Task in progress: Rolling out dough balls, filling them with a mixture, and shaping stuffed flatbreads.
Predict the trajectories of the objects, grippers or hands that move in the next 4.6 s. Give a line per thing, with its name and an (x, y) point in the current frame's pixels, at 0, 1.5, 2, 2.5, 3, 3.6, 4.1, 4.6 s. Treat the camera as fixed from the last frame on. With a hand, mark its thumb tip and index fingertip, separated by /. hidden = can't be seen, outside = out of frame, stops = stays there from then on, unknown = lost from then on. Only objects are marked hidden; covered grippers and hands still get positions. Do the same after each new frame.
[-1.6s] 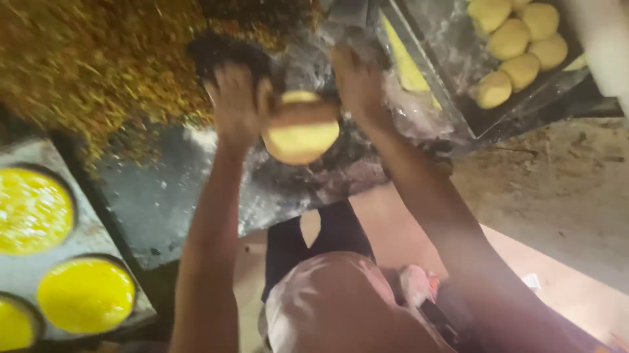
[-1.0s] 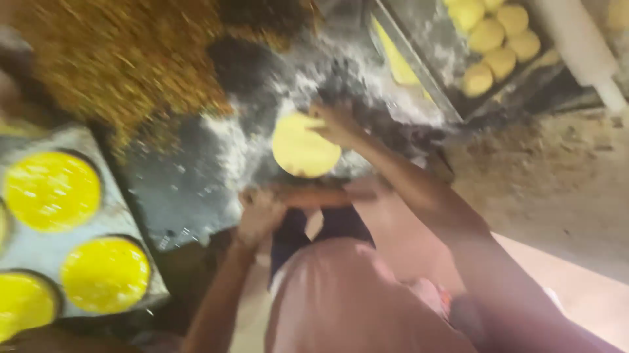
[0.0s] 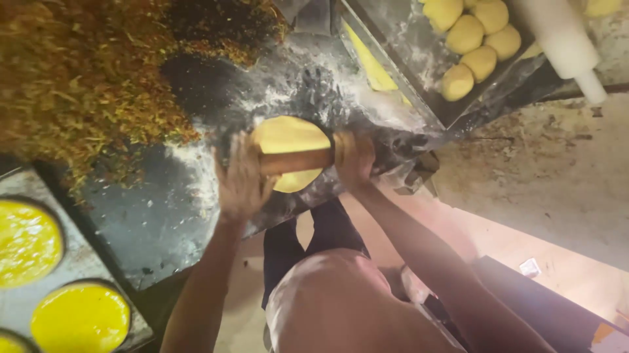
yellow dough round: (290, 153) (285, 156) (302, 182) (296, 164) (292, 155) (278, 142) (276, 165) (277, 118)
brown wooden rolling pin: (295, 161) (293, 172) (307, 208) (307, 226) (284, 111) (281, 168) (235, 237) (176, 197)
left hand: (276, 171)/(254, 140) (277, 195)/(246, 165) (279, 233)/(270, 218) (273, 249)/(264, 239) (234, 98)/(227, 101) (259, 206)/(233, 182) (211, 290)/(200, 285) (193, 259)/(181, 266)
right hand: (338, 135)/(339, 132) (342, 167)/(341, 156) (316, 181)/(316, 163) (312, 146)/(313, 128) (307, 67)/(307, 63) (328, 170)/(329, 165) (291, 173)/(288, 151) (282, 197)/(262, 187)

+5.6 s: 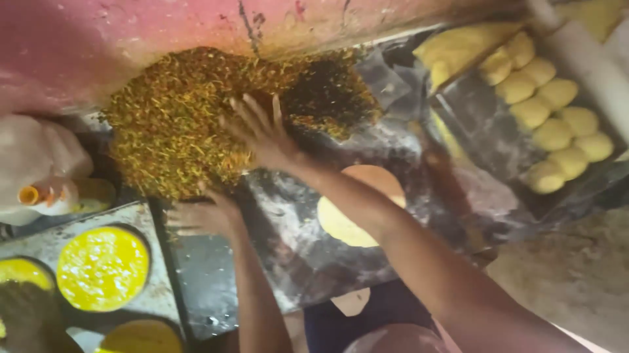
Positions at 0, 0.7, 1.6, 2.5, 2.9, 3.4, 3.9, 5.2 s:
yellow dough round: (361, 205) (361, 205) (361, 205) (361, 205) (361, 205) (361, 205) (361, 205) (374, 199)
handful of shredded vegetable filling: hidden hidden (292, 133) (392, 205) (383, 201) (370, 204) (383, 201) (379, 201)
left hand: (207, 186)/(173, 209) (204, 183)/(188, 165) (228, 229)/(226, 199) (369, 196)/(382, 175) (372, 188)/(371, 173) (366, 185)/(363, 165) (371, 189)/(379, 180) (349, 198)/(352, 197)
right hand: (240, 176)/(228, 121) (233, 173)/(224, 126) (287, 126)/(287, 120) (386, 211)/(390, 179) (349, 155)/(347, 131) (284, 122)/(294, 128) (397, 197)/(400, 182) (408, 194)/(406, 186)

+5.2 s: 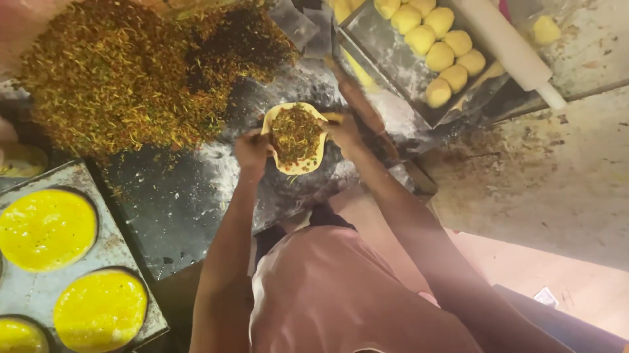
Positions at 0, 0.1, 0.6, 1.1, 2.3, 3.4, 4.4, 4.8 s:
yellow dough round: (296, 138) (296, 139) (306, 136) (305, 128) (304, 124) (309, 131) (312, 133) (317, 138)
handful of shredded vegetable filling: (296, 134) (296, 135) (306, 132) (303, 118) hidden hidden hidden hidden
left hand: (267, 135)/(270, 135) (263, 136)/(264, 133) (296, 125)/(297, 122) (308, 128)/(305, 116) (291, 114)/(285, 109) (300, 117)/(298, 110) (326, 104)/(313, 89) (312, 116)/(315, 103)
right hand: (319, 124)/(317, 118) (324, 125)/(323, 120) (313, 132)/(313, 123) (322, 126)/(308, 102) (307, 110)/(296, 114) (317, 108)/(306, 97) (306, 118)/(310, 110) (311, 118)/(308, 113)

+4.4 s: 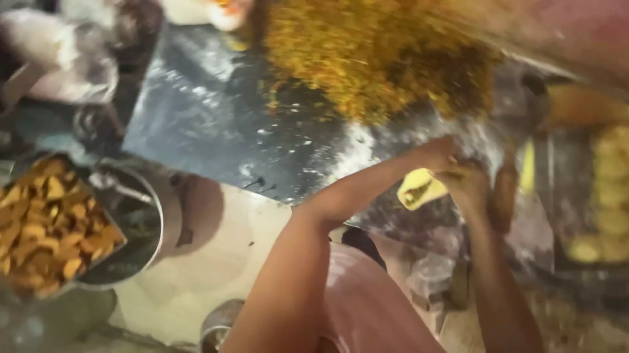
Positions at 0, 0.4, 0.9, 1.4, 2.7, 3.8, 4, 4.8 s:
yellow dough round: (425, 186) (426, 193) (438, 193) (438, 190) (443, 197) (442, 206) stops
left hand: (459, 174)/(458, 152) (436, 172)/(450, 164) (422, 191)/(428, 163) (428, 191)/(445, 170) (443, 195)/(461, 190) (439, 204)/(449, 196) (441, 205)/(448, 198) (438, 200)/(451, 185)
right hand: (436, 173)/(444, 169) (441, 177)/(441, 170) (454, 177)/(451, 166) (457, 194)/(456, 183) (445, 206)/(457, 191) (458, 227)/(472, 212) (450, 224)/(454, 215) (438, 214)/(448, 201)

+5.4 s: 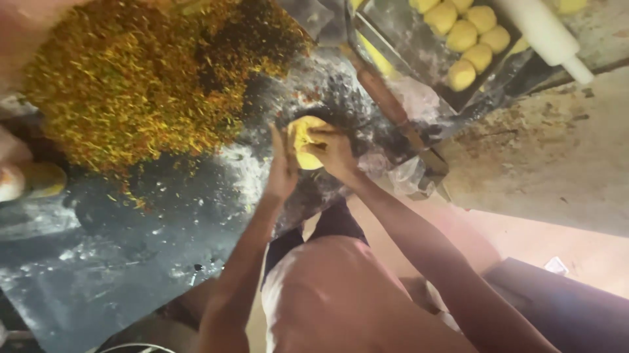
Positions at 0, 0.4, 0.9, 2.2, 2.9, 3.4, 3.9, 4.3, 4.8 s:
yellow dough round: (310, 142) (310, 144) (308, 141) (169, 281) outside outside outside (198, 279) (304, 161)
left hand: (290, 150)/(268, 125) (291, 153)/(264, 126) (286, 148)/(269, 116) (144, 304)/(148, 269) outside unknown
right hand: (306, 147)/(310, 132) (307, 147)/(306, 131) (330, 137)/(319, 125) (166, 81)/(168, 39) outside outside (147, 271)/(128, 250) (353, 157)/(352, 145) (311, 160)/(307, 133)

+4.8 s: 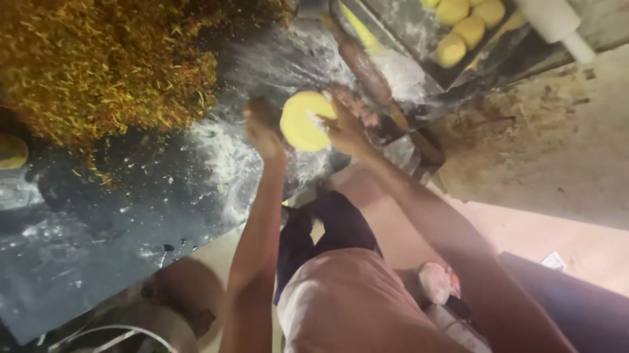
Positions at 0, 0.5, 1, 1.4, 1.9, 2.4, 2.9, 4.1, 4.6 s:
yellow dough round: (309, 121) (291, 124) (291, 116) (285, 100) (283, 96) (285, 92) (280, 91) (282, 94) (273, 84)
left hand: (256, 114)/(259, 101) (268, 141)/(266, 130) (250, 142)/(258, 123) (235, 133)/(249, 110) (232, 127)/(242, 100) (249, 144)/(257, 118) (215, 106)/(235, 85) (228, 130)/(239, 105) (239, 137)/(232, 120)
right hand: (316, 120)/(313, 90) (282, 94)/(280, 68) (284, 83)/(279, 56) (270, 73)/(267, 39) (265, 75)/(267, 37) (261, 68)/(256, 32) (269, 46)/(275, 5) (264, 67)/(273, 27) (219, 73)/(214, 43)

